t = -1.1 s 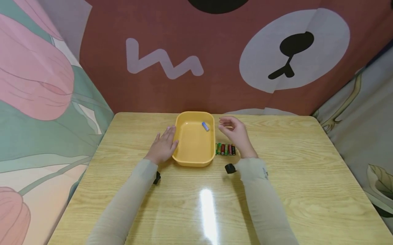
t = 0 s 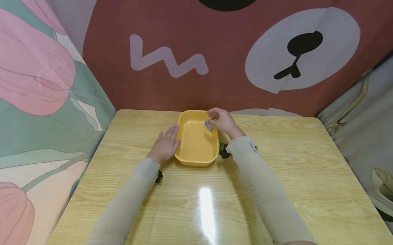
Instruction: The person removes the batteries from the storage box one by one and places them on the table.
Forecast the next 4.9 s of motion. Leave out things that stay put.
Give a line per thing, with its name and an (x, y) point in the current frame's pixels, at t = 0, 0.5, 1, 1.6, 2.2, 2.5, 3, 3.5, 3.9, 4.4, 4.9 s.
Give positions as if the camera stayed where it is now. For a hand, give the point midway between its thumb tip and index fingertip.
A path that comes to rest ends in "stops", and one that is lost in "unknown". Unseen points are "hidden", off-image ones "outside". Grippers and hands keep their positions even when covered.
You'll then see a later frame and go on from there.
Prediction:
right hand: (209, 117) (207, 118) (206, 122) (209, 124) (210, 125) (209, 125) (203, 124) (202, 123) (202, 125) (204, 126) (206, 126)

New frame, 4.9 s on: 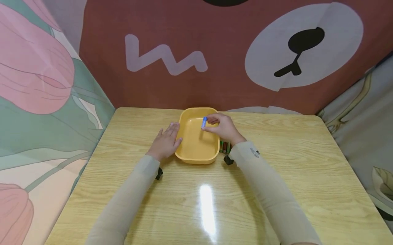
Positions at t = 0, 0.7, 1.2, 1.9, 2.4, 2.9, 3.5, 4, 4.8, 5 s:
blue battery: (204, 123) (206, 124) (211, 123) (224, 125) (234, 128) (241, 131) (244, 140) (243, 145) stops
right hand: (205, 124) (207, 124) (213, 124) (226, 126) (236, 129) (243, 132) (246, 140) (245, 145) (244, 148) (244, 148)

